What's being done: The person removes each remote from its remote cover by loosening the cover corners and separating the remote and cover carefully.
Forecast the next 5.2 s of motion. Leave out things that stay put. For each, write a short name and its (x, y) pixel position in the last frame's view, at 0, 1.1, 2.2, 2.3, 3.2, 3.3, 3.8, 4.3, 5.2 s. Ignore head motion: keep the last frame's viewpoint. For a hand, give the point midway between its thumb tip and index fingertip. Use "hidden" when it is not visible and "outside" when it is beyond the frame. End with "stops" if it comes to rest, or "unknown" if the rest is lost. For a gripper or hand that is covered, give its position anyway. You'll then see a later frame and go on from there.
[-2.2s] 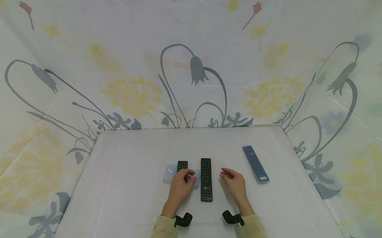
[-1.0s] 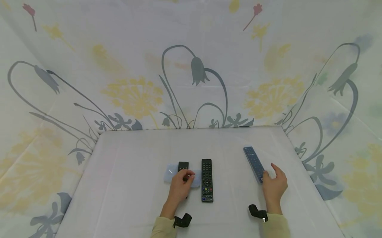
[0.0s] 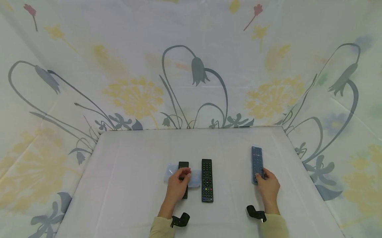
black remote control: (257, 165) (240, 162) (214, 180) (213, 180) (216, 166) (219, 166) (228, 170) stops
translucent blue remote cover: (257, 165) (240, 162) (214, 180) (213, 180) (216, 166) (219, 166) (227, 171) (224, 175) (224, 176)
left hand: (192, 171) (191, 169) (200, 169) (200, 170) (200, 171) (203, 173) (217, 172) (224, 162) (226, 161)
right hand: (261, 171) (246, 170) (226, 183) (226, 183) (227, 164) (230, 163) (233, 165) (229, 167) (232, 162)

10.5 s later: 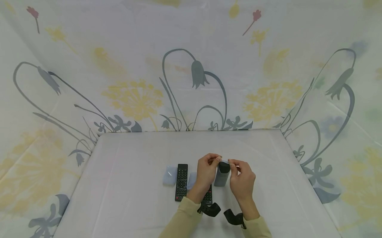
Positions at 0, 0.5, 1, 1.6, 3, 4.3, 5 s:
left hand: (223, 157) (222, 156) (222, 156) (221, 156) (219, 162) (217, 165) (216, 168)
right hand: (232, 161) (234, 159) (232, 158) (232, 156) (233, 162) (232, 167) (232, 170)

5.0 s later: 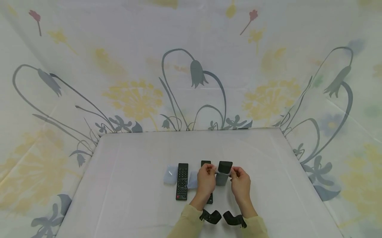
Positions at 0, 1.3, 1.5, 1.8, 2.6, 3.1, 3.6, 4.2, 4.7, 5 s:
left hand: (217, 167) (218, 173) (217, 171) (217, 170) (218, 171) (216, 172) (216, 173) (216, 175) stops
right hand: (232, 169) (232, 171) (232, 170) (232, 170) (231, 173) (232, 172) (232, 173) (231, 176) stops

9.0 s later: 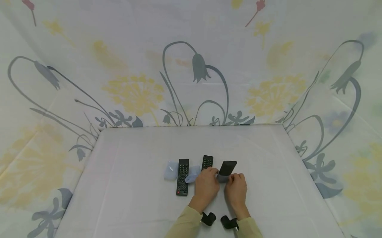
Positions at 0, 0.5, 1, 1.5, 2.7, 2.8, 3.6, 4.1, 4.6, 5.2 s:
black remote control: (227, 170) (227, 170) (225, 169) (228, 164) (241, 163) (242, 164) (243, 165) (241, 166) (240, 168) (240, 170)
translucent blue remote cover: (223, 178) (223, 178) (223, 178) (225, 176) (227, 175) (226, 175) (225, 174) (222, 173) (219, 171) (218, 170)
left hand: (218, 175) (221, 175) (222, 175) (222, 175) (223, 173) (220, 172) (217, 171) (215, 168) stops
right hand: (232, 178) (232, 177) (232, 175) (236, 169) (240, 160) (242, 160) (241, 161) (240, 163) stops

